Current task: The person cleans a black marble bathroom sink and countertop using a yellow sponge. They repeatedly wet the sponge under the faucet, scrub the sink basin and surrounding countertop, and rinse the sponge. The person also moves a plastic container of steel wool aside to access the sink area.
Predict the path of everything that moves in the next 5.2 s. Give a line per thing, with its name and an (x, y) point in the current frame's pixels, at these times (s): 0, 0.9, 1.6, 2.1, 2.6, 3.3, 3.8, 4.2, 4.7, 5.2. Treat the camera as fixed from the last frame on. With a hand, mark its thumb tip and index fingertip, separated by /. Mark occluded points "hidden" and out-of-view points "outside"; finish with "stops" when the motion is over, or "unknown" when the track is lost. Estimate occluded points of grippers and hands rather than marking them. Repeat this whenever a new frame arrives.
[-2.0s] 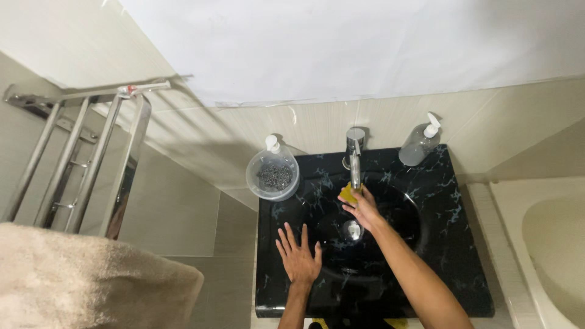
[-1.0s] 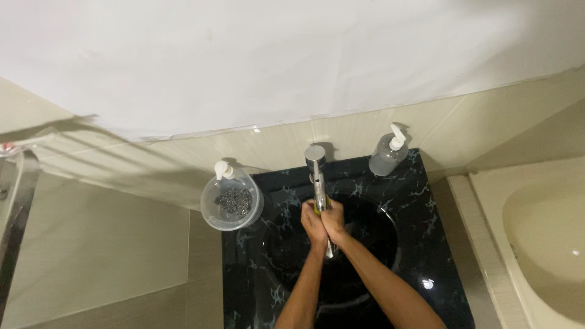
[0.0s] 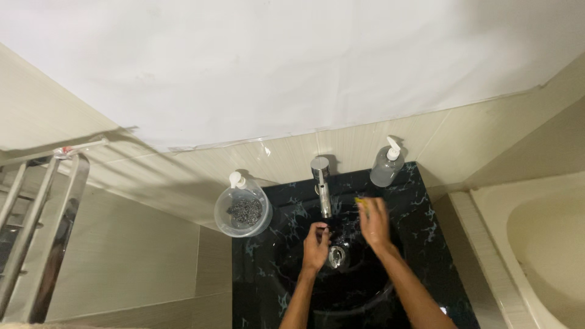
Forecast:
yellow and green sponge: (363, 204) (336, 212) (351, 257) (358, 253) stops
left hand: (326, 229)/(325, 227) (316, 227)/(309, 213) (344, 268)/(332, 245) (345, 270)/(336, 244) (341, 261)/(331, 241) (346, 272)/(337, 247) (349, 266)/(335, 246) (348, 259)/(338, 245) (348, 261)/(338, 247) (337, 249)/(326, 239)
right hand: (362, 206)/(362, 202) (339, 215)/(335, 206) (349, 250)/(349, 250) (355, 248)/(355, 247) (353, 246)/(353, 246) stops

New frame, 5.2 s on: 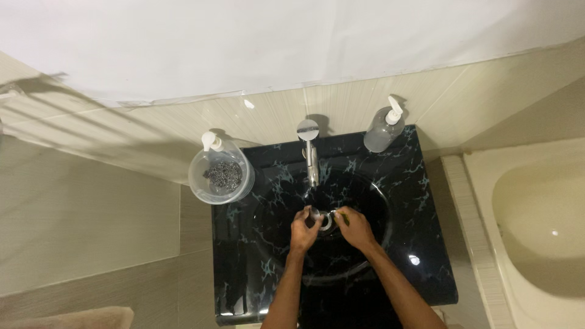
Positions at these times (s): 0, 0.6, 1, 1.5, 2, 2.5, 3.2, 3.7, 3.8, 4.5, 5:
yellow and green sponge: (342, 218) (342, 217) (341, 216) (341, 217) (331, 256) (343, 206) (357, 195) (286, 253) (307, 250) (280, 176) (328, 252)
round chrome drain stopper: (315, 218) (322, 219) (325, 219) (324, 214) (315, 229) stops
left hand: (322, 216)/(311, 205) (327, 225)/(319, 207) (327, 228)/(322, 207) (335, 224)/(325, 204) (297, 263)/(287, 250) (296, 262)/(291, 251) (297, 262)/(269, 243) (255, 248)/(241, 230) (255, 249)/(240, 232) (251, 251)/(240, 234) (252, 254)/(241, 233)
right hand: (336, 214)/(336, 213) (337, 214)/(336, 212) (336, 214)/(336, 213) (336, 214)/(337, 212) (335, 259)/(329, 255) (348, 221)/(338, 203) (366, 214)/(355, 190) (297, 258)/(284, 244) (316, 257)/(305, 244) (286, 186)/(278, 173) (338, 255)/(327, 250)

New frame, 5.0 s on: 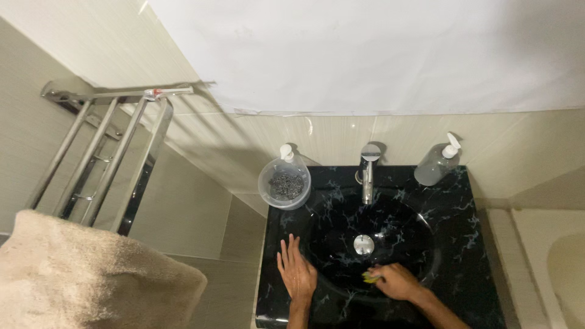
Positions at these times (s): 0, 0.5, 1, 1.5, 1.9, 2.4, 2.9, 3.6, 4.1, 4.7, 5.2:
yellow and green sponge: (370, 277) (404, 261) (414, 238) (326, 250) (396, 255) (424, 236) (410, 235) (387, 253) (350, 264) (346, 240) (336, 240)
right hand: (381, 282)/(369, 275) (413, 265)/(405, 258) (415, 250)/(412, 239) (331, 258)/(328, 254) (400, 263)/(395, 255) (433, 252)/(429, 233) (406, 263)/(405, 238) (371, 279)/(380, 255) (341, 280)/(351, 258) (339, 263)/(342, 239) (329, 257)/(337, 233)

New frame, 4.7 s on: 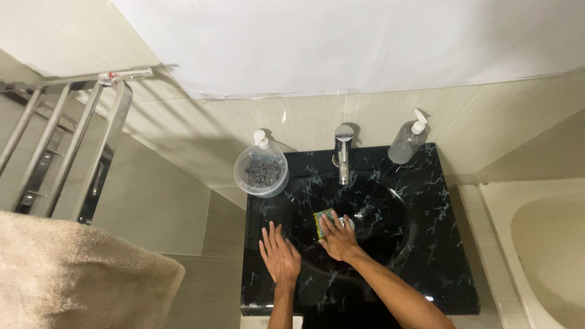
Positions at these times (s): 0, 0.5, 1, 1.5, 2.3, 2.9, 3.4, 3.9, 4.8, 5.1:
yellow and green sponge: (325, 221) (315, 221) (307, 190) (293, 201) (305, 169) (309, 172) (280, 238) (324, 173) (326, 189) (293, 224)
right hand: (320, 243)/(322, 220) (310, 238)/(317, 214) (295, 211)/(311, 186) (290, 220)/(294, 195) (300, 184)/(302, 166) (308, 193)/(307, 169) (283, 256)/(277, 239) (317, 195)/(323, 168) (318, 210)/(323, 187) (292, 247)/(291, 219)

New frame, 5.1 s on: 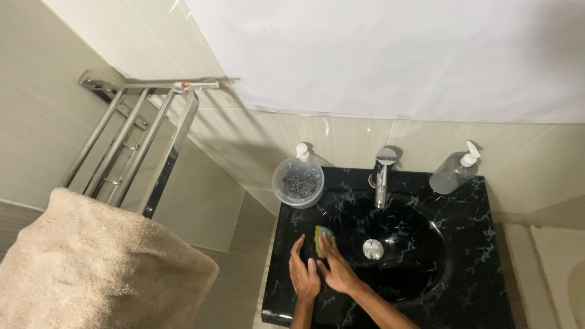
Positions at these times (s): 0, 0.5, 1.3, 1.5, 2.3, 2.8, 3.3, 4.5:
yellow and green sponge: (323, 240) (308, 231) (293, 245) (290, 238) (289, 220) (287, 232) (313, 250) (291, 262)
left hand: (311, 255)/(300, 237) (307, 258)/(299, 240) (270, 258)/(271, 251) (271, 260)/(269, 253) (276, 259)/(270, 252) (275, 260)/(267, 251) (276, 261)/(267, 252) (268, 262)/(268, 251)
right hand: (319, 263)/(322, 235) (304, 268)/(306, 237) (289, 276)/(287, 248) (285, 266)/(284, 238) (282, 243)/(284, 219) (279, 256)/(283, 230) (297, 270)/(316, 242) (287, 282)/(285, 262)

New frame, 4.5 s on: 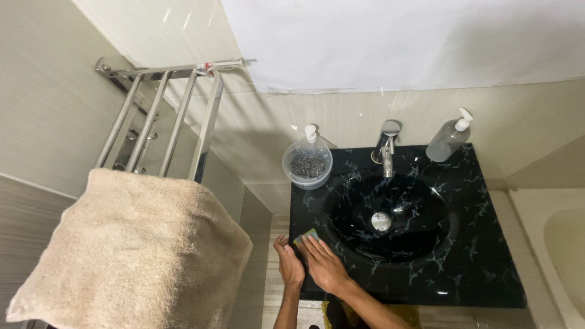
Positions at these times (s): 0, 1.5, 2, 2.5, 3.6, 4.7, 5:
yellow and green sponge: (307, 240) (345, 242) (322, 264) (423, 268) (373, 266) (361, 263) (405, 273)
left hand: (285, 244)/(281, 235) (296, 244)/(284, 237) (294, 247)/(283, 238) (297, 250)/(284, 242) stops
right hand: (307, 260)/(301, 241) (338, 258)/(342, 237) (320, 294)/(315, 270) (399, 286)/(409, 264) (363, 283)/(369, 257) (361, 285)/(358, 265) (400, 293)/(397, 273)

